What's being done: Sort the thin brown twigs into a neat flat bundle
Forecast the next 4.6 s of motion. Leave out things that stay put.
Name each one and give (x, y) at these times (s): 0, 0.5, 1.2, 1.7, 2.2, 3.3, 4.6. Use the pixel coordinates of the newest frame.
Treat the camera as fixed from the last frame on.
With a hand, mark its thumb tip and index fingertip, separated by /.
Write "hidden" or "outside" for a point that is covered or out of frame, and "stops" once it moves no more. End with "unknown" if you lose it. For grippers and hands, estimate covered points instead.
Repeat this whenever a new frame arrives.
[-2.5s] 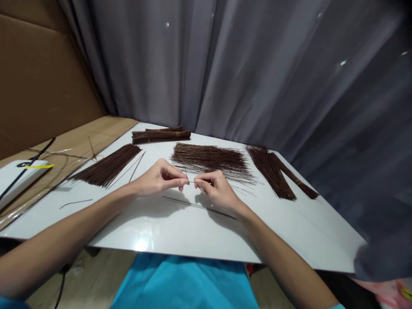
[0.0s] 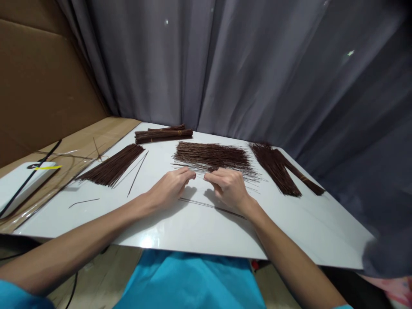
thin brown twig: (203, 204) (203, 204) (203, 204) (203, 204) (203, 204) (203, 204) (207, 195)
left hand: (184, 181)/(196, 181) (190, 179)/(196, 184) (191, 183)/(198, 187) (187, 181)/(195, 186) (191, 180)/(196, 184) (195, 182)/(199, 175) (139, 161)/(139, 163)
right hand: (215, 180)/(206, 182) (206, 179)/(208, 178) (199, 182)/(199, 185) (200, 180)/(196, 183) (201, 182)/(200, 182) (208, 181)/(206, 188) (215, 194)/(212, 199)

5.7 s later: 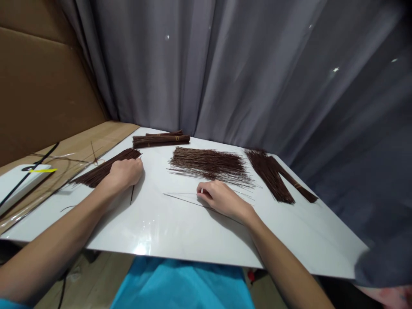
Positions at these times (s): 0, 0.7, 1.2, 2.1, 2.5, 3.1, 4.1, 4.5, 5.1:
thin brown twig: (198, 194) (201, 192) (204, 192) (205, 191) (206, 188) (206, 189) (207, 220) stops
thin brown twig: (135, 179) (136, 182) (146, 176) (137, 161) (138, 160) (142, 164) (176, 178) (178, 180) (179, 183)
thin brown twig: hidden hidden (140, 190) hidden hidden hidden (147, 166) stops
left hand: (138, 166)/(137, 167) (137, 168)/(136, 171) (150, 169)/(142, 166) (133, 161)/(133, 157) (144, 155)/(137, 157) (146, 156)/(138, 159) (185, 176)/(182, 180) (186, 178)/(186, 181) (187, 181)/(185, 185)
right hand: (201, 194)/(203, 199) (199, 195)/(201, 197) (201, 195)/(201, 194) (203, 192)/(201, 193) (205, 189)/(203, 190) (204, 189)/(203, 191) (190, 187)/(186, 183) (188, 188)/(185, 184) (188, 188)/(187, 187)

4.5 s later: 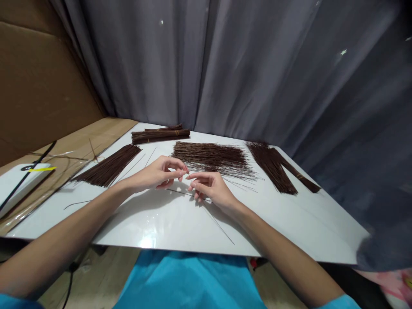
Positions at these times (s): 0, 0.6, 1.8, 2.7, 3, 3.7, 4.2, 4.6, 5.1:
thin brown twig: (210, 213) (212, 210) (212, 214) (210, 212) (211, 209) (195, 185) stops
thin brown twig: (179, 174) (180, 178) (182, 178) (182, 174) (183, 174) (183, 177) (186, 180) (186, 177) (186, 173)
left hand: (187, 173)/(187, 175) (189, 175)/(187, 179) (191, 177)/(189, 181) (190, 171)/(186, 179) (189, 172)/(187, 180) (186, 180)/(187, 185) (188, 183)/(185, 192) unknown
right hand: (190, 182)/(187, 179) (190, 182)/(188, 181) (189, 182)/(189, 182) (189, 180)/(190, 184) (190, 181)/(190, 184) (194, 183)/(190, 186) (190, 184)/(190, 188) (199, 182)/(193, 185) (200, 186)/(193, 188)

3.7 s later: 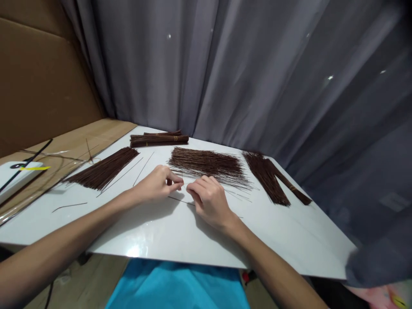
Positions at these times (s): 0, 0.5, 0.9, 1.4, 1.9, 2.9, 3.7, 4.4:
thin brown twig: (192, 192) (191, 192) (191, 189) (190, 191) (195, 191) (195, 189) (197, 182) (199, 185)
thin brown twig: (181, 184) (184, 187) (184, 184) (184, 180) (187, 185) (184, 180) (187, 177) (188, 183)
right hand: (191, 190)/(187, 193) (188, 191)/(187, 196) (197, 189)/(190, 192) (197, 194)/(190, 195) (204, 191)/(195, 197) (201, 192)/(202, 204) (203, 192)/(207, 201) (203, 187)/(197, 191)

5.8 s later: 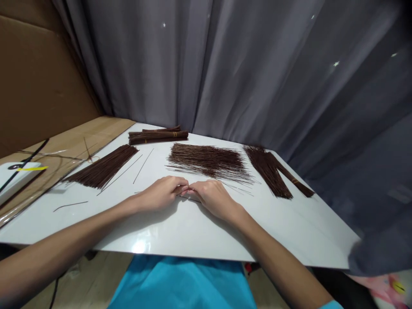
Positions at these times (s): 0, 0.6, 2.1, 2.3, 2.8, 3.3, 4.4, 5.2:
thin brown twig: (143, 167) (143, 167) (143, 157) (146, 156) (155, 158) (149, 160) (177, 179) (179, 178)
thin brown twig: (189, 194) (194, 196) (195, 192) (196, 192) (196, 193) (205, 183) (206, 211) (205, 216)
left hand: (185, 188)/(181, 197) (188, 198)/(191, 203) (138, 158)/(141, 159) (141, 160)/(145, 157) (162, 154)/(159, 159) (164, 149)/(168, 143) (185, 176)/(189, 178) (186, 176)/(186, 181)
right hand: (188, 192)/(192, 195) (194, 199)/(198, 209) (202, 193)/(202, 197) (199, 193)/(197, 196) (196, 192)/(195, 196) (200, 180)/(197, 178) (190, 187)/(187, 185) (188, 190)/(186, 189)

